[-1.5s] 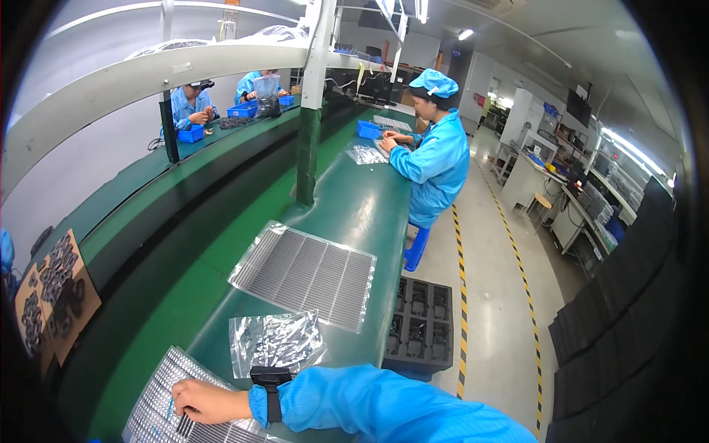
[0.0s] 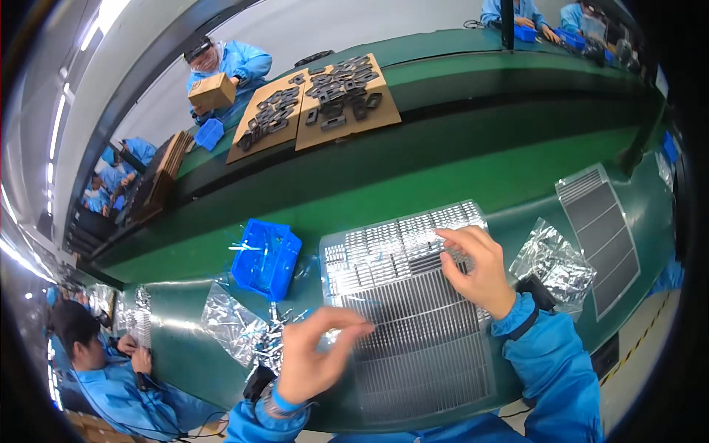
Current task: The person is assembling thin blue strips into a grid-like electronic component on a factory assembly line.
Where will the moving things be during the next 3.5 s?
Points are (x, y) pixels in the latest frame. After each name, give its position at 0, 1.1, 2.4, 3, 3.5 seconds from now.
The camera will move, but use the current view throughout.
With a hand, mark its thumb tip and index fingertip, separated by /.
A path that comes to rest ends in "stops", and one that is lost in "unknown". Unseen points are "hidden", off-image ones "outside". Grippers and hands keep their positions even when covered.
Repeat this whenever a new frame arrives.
left hand: (350, 325)/(351, 318) (391, 295)/(389, 290) (407, 314)/(402, 312) stops
right hand: (445, 257)/(438, 235) (402, 286)/(406, 286) (416, 312)/(414, 307) (422, 314)/(419, 309) (419, 316)/(416, 312)

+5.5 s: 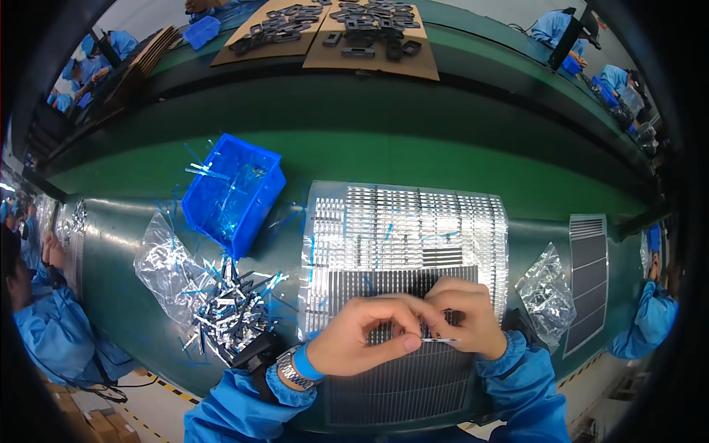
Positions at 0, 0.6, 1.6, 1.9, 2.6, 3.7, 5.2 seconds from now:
thin silver strip with blue backing: (435, 340) (421, 311) (440, 263) (456, 240) (440, 249) (443, 270) (434, 286)
left hand: (418, 342)/(415, 338) (403, 323)/(402, 318) (183, 376)/(166, 352) (268, 255)/(271, 200) (402, 295)/(416, 267) (408, 295)/(418, 267) (415, 293)/(409, 291)
right hand: (424, 320)/(423, 314) (429, 311)/(435, 299) (452, 272)/(456, 270) (472, 238)/(476, 234) (464, 252)/(467, 244) (466, 267)/(471, 259) (449, 289)/(449, 276)

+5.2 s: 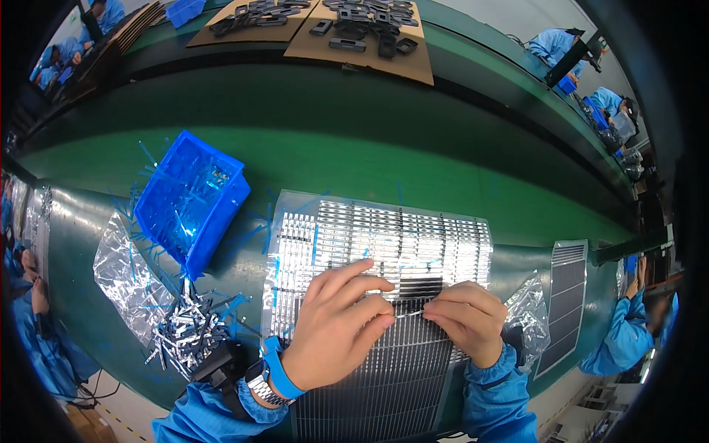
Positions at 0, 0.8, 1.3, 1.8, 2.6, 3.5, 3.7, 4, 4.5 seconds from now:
thin silver strip with blue backing: (409, 315) (420, 290) (413, 270) (419, 282) (418, 286) (417, 283) stops
left hand: (389, 322)/(382, 319) (395, 306)/(394, 288) (379, 315)/(384, 281) (384, 329)/(396, 289) (385, 334)/(395, 293) (383, 323)/(399, 287) (388, 319)/(406, 285) (394, 314)/(415, 283) (390, 313)/(415, 280)
right hand: (425, 317)/(427, 305) (458, 291)/(460, 286) (446, 272)/(449, 265) (446, 284)/(448, 276) (442, 291)/(444, 280) (438, 284)/(439, 275) (437, 285)/(439, 274) (436, 283)/(436, 274) (438, 276)/(436, 263)

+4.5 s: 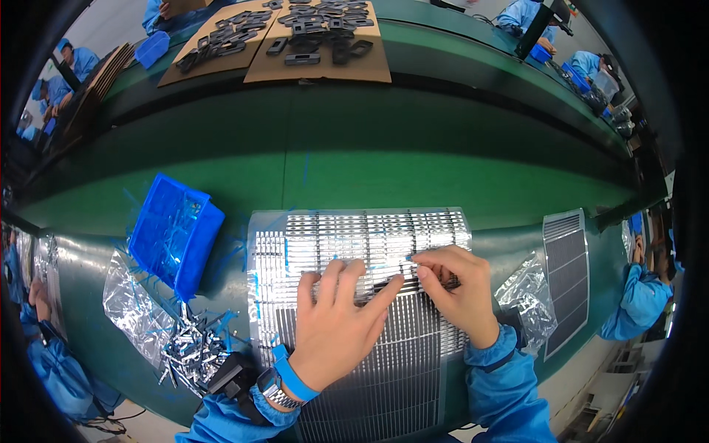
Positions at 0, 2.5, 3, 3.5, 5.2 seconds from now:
left hand: (379, 313)/(399, 279) (403, 322)/(403, 316) (399, 322)/(394, 315) (400, 321)/(393, 318) (408, 320)/(400, 324)
right hand: (423, 272)/(418, 260) (409, 305)/(409, 294) (408, 312)/(410, 305) (410, 308)/(409, 304) unknown

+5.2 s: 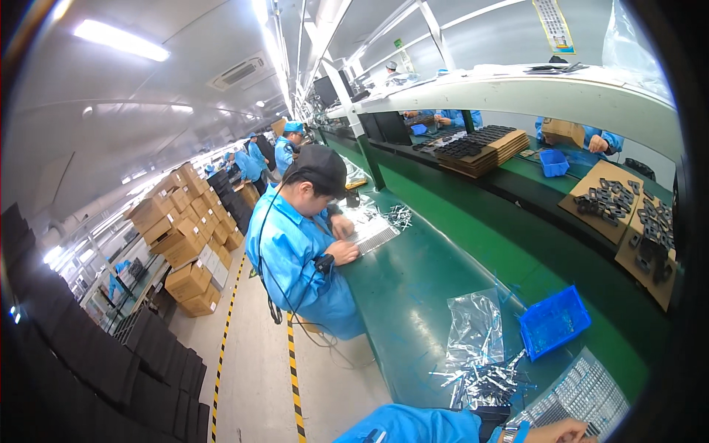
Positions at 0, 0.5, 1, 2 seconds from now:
left hand: outside (581, 440)/outside (581, 412)/(569, 414) (560, 431)/(556, 429)

